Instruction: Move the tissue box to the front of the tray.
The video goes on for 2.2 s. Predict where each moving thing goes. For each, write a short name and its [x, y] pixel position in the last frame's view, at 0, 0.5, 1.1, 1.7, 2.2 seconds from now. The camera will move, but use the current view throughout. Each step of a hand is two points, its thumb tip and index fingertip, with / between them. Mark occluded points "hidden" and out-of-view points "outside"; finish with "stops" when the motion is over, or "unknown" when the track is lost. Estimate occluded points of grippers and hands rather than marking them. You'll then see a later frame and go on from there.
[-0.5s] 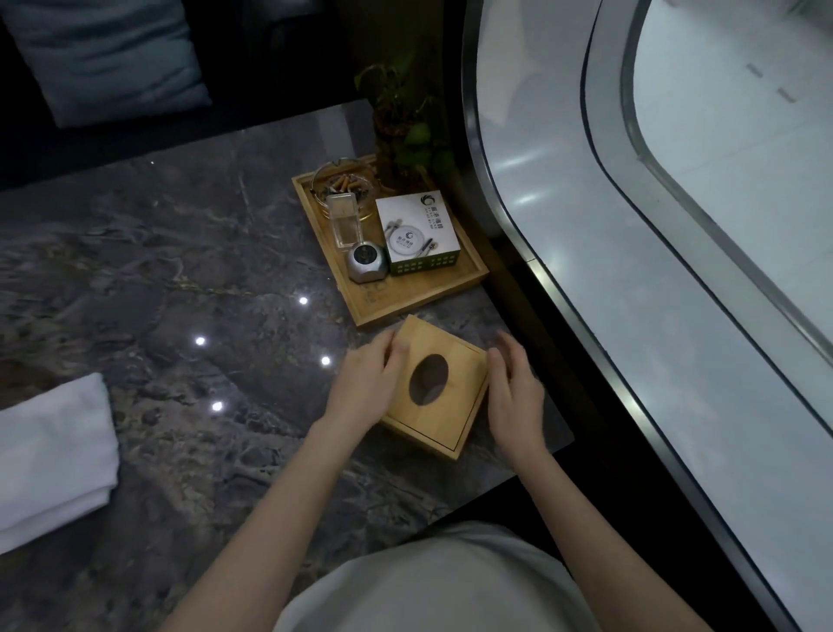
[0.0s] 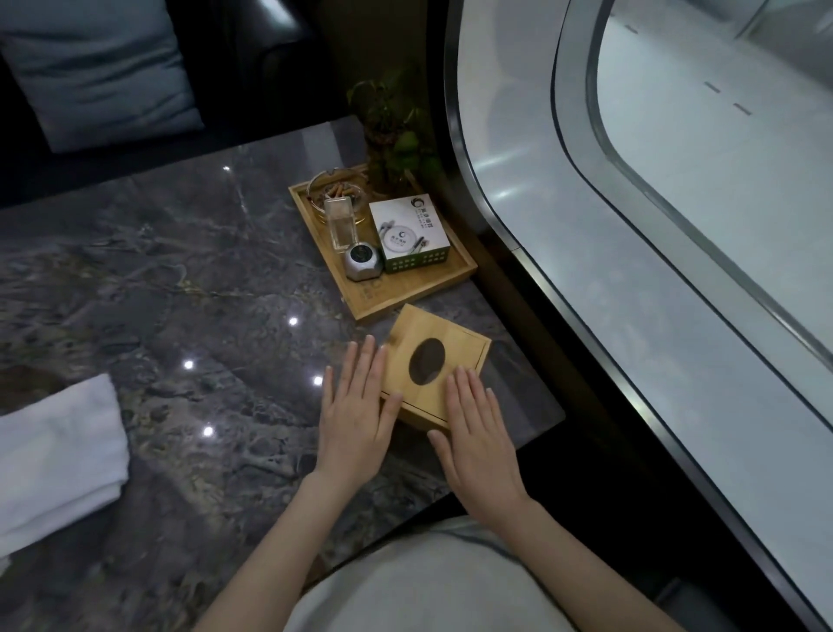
wooden tissue box: [431, 366] [442, 349] [460, 317] [470, 300] [471, 296]
left hand: [399, 388]/[380, 343] [410, 365]/[394, 319] [425, 324]/[415, 282] [433, 291]/[434, 257] [436, 282]/[439, 251]
right hand: [433, 418]/[454, 375] [447, 392]/[461, 356] [456, 357]/[472, 337] [454, 337]/[472, 319] [450, 331]/[468, 317]

